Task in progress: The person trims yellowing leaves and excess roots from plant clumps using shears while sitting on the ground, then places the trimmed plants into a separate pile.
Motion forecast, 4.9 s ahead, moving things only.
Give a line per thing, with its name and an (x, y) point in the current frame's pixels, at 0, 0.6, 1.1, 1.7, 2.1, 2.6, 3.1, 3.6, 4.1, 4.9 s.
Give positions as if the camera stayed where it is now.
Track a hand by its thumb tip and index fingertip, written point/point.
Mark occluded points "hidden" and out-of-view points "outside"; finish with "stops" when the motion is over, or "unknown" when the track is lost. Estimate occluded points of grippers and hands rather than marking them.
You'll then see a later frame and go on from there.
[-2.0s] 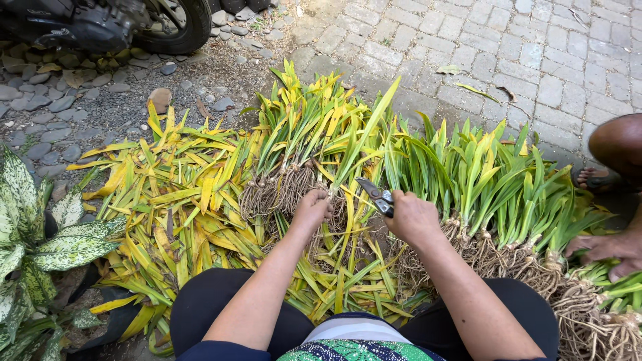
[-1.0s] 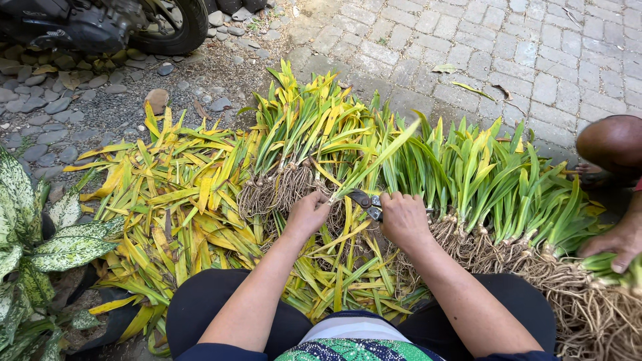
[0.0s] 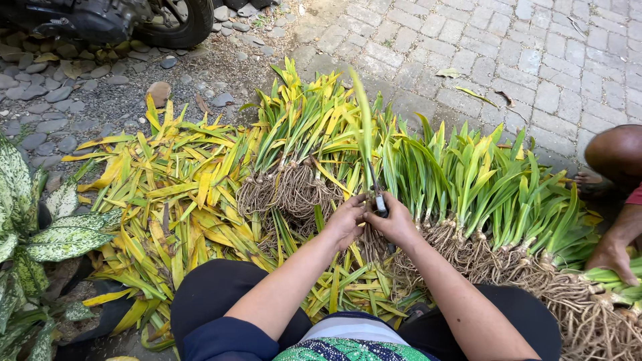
pruning shears: (379, 201) (477, 185) (431, 185) (410, 183) (370, 200) (360, 193) (354, 199) (344, 196) (373, 189) (356, 196)
long-leaved plant with roots: (369, 180) (481, 169) hidden hidden hidden hidden hidden hidden hidden hidden
green plant with pale bulb and long roots: hidden hidden (289, 156) (310, 138) (332, 169) (337, 170) (330, 172) (319, 176) stops
left hand: (363, 207)/(364, 195) (277, 172)/(278, 169) (290, 166)/(287, 162) (304, 154)/(303, 146) (330, 188)/(329, 181) (328, 199)/(326, 192) (323, 201)/(322, 195) (320, 202)/(319, 199) (319, 198)/(321, 192) (320, 197)/(321, 191)
right hand: (360, 221)/(370, 210) (458, 206)/(476, 201) (417, 210)/(430, 199) (400, 213)/(411, 195) (369, 227)/(372, 204) (367, 219)/(371, 195) (364, 221)/(367, 203) (353, 213)/(355, 201) (375, 216)/(375, 194) (362, 220)/(361, 194)

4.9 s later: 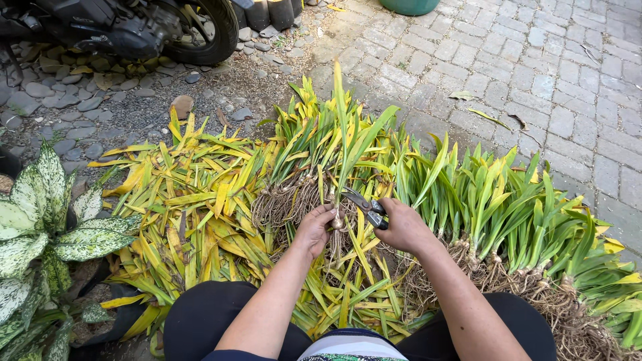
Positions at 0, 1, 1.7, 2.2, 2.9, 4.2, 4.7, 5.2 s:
pruning shears: (371, 212) (381, 193) (385, 209) (503, 216) (440, 209) (391, 226) (384, 253) (378, 250)
green plant with pale bulb and long roots: (339, 194) (355, 216) (378, 204) (485, 219) (490, 253) stops
slender plant with thin roots: hidden hidden hidden hidden (320, 184) (349, 194) (355, 219) (352, 217)
left hand: (335, 211)/(336, 205) (350, 236)/(352, 231) (377, 243)/(378, 238) (352, 221)/(352, 218) (326, 210)/(328, 207) (348, 216)/(347, 206) (349, 240)/(352, 226) (342, 237)/(347, 225)
right hand: (377, 237)/(376, 210) (378, 219)/(381, 202) (374, 229)/(381, 217) (482, 235)/(495, 226) (430, 235)/(443, 227) (391, 250)/(394, 227) (387, 285)/(390, 257) (384, 275)/(387, 251)

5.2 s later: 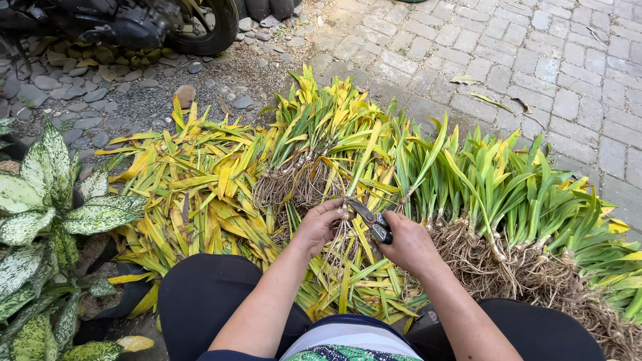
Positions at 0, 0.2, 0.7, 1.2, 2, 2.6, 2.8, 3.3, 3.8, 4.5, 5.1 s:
pruning shears: (375, 224) (373, 221) (376, 219) (371, 220) (371, 222) (398, 202) (391, 208) (383, 206) (375, 218) (363, 213) (367, 220)
slender plant with thin roots: (350, 193) (347, 192) (337, 192) (343, 195) (346, 197) (338, 202) (339, 202) (342, 206) (342, 208) (332, 213) (331, 213)
left hand: (340, 212)/(345, 200) (338, 211)/(342, 201) (339, 217)/(336, 207) (340, 224)/(339, 214) (332, 221)/(336, 211) (333, 223)/(336, 215) (333, 221)/(338, 213) (335, 223)/(342, 216) (335, 225)/(342, 218) (330, 227)/(334, 220) (329, 223)/(333, 217)
right hand: (382, 248)/(384, 224) (381, 244)/(385, 226) (383, 246)/(386, 223) (376, 246)/(382, 220) (377, 243)/(381, 227) (394, 230)/(399, 213) (389, 234)/(394, 213) (387, 233)/(391, 208) (379, 241)/(380, 227) (364, 235)/(364, 226) (369, 242)/(368, 220)

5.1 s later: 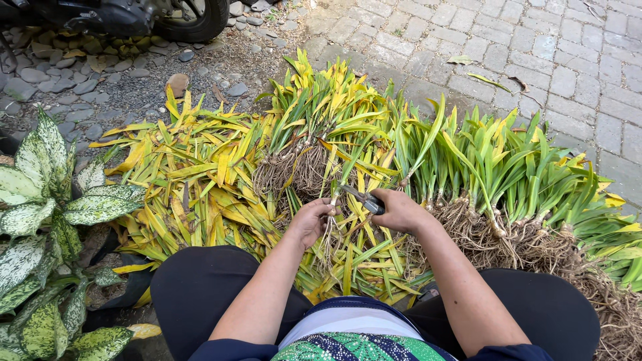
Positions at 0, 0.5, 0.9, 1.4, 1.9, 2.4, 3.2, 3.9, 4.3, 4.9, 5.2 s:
pruning shears: (369, 203) (365, 204) (379, 187) (401, 222) (414, 212) (491, 182) (451, 178) (410, 190) (420, 192) stops
slender plant with thin roots: (333, 198) (332, 196) (331, 198) (338, 196) (402, 200) (483, 181) hidden hidden hidden hidden hidden
left hand: (331, 208)/(335, 201) (330, 207)/(334, 200) (332, 213)/(335, 205) (342, 203)/(341, 200) (403, 215)/(401, 210) (371, 203)/(371, 197) (373, 210)/(370, 204) (347, 290)/(348, 291) (361, 202)/(360, 201) (372, 252)/(367, 247) (374, 193)/(372, 191)
right hand: (372, 224)/(370, 203) (368, 224)/(373, 216) (373, 212)/(378, 210) (400, 247)/(408, 238) (403, 228)/(410, 218) (469, 196)/(482, 190) (442, 191)/(451, 179) (406, 206)/(410, 193) (414, 210)/(419, 195) (416, 209)/(421, 196) (417, 214)/(420, 202)

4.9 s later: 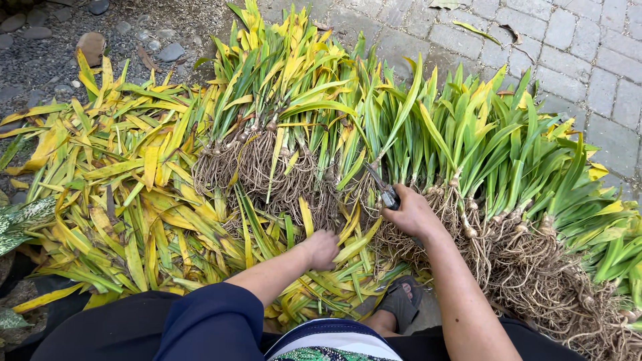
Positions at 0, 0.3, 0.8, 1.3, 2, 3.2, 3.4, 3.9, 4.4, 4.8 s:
pruning shears: (387, 195) (387, 195) (390, 193) (376, 203) (353, 233) (363, 238) (361, 263) (332, 287) (327, 281) (332, 278)
yellow-green plant with roots: hidden (329, 158) (354, 168) (338, 179) (315, 226) (300, 235) (287, 217) (291, 213) (294, 218) (298, 223)
left hand: (335, 255)/(331, 249) (338, 185)/(336, 182) (356, 189)/(349, 183) (328, 218)/(325, 195) (304, 261)/(304, 242) (283, 260)/(288, 248) (275, 249)/(280, 233) (281, 245)/(283, 225) (287, 249)/(289, 229) (290, 255)/(293, 235)
right hand: (380, 217)/(387, 197) (382, 220)/(387, 201) (385, 218)/(392, 194) (380, 235)/(388, 198) (359, 263)/(366, 229) (355, 269)/(362, 251) (359, 291)/(364, 269) (314, 299)/(315, 289) (311, 286)/(311, 285) (315, 282)/(322, 285)

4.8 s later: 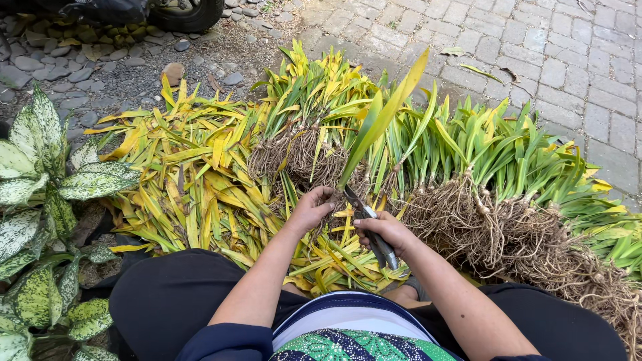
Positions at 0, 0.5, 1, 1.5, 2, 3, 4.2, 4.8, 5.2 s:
pruning shears: (369, 223) (363, 223) (396, 206) (397, 193) (389, 188) (376, 208) (392, 194) (472, 165) (401, 174)
yellow-green plant with roots: (341, 183) (341, 186) (334, 189) (338, 191) (338, 193) (341, 195) (381, 173) (470, 163) hidden
left hand: (333, 209)/(336, 194) (334, 213)/(338, 202) (326, 213)/(331, 201) (326, 210)/(334, 204) (322, 206)/(339, 207) (326, 213)/(333, 208) (376, 192)/(376, 179) (364, 171)/(366, 167) (368, 178)/(375, 175)
right hand: (356, 225)/(360, 230) (348, 221)/(355, 229) (382, 200)/(380, 205) (379, 212)/(393, 195) (382, 208)/(394, 185) (371, 222)/(377, 213) (375, 203)/(386, 191) (457, 178)/(473, 170) (387, 169)/(396, 167)

